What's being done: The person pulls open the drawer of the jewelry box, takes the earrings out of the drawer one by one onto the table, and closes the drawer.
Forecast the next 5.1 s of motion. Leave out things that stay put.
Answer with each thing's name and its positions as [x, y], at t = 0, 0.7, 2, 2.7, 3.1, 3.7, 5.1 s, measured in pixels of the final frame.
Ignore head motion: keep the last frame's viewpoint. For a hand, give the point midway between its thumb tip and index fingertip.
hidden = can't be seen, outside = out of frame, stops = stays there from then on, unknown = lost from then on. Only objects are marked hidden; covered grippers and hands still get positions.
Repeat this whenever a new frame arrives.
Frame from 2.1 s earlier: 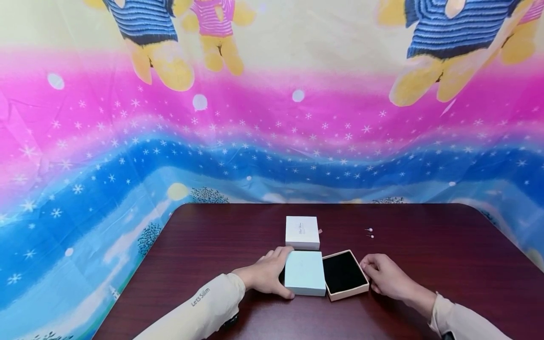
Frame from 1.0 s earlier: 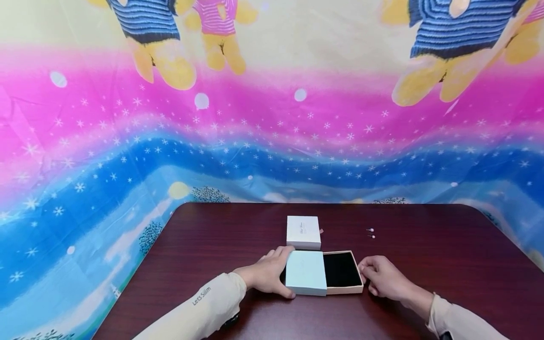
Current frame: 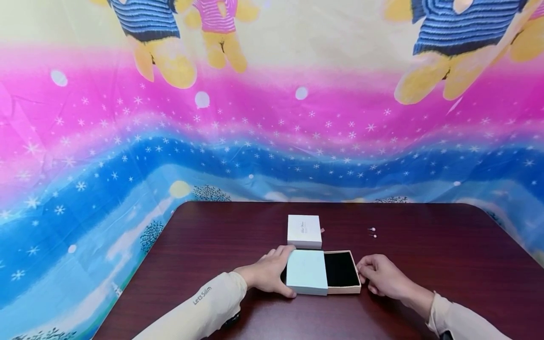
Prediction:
right hand: [361, 273] [359, 274] [355, 275] [354, 274] [353, 274] stops

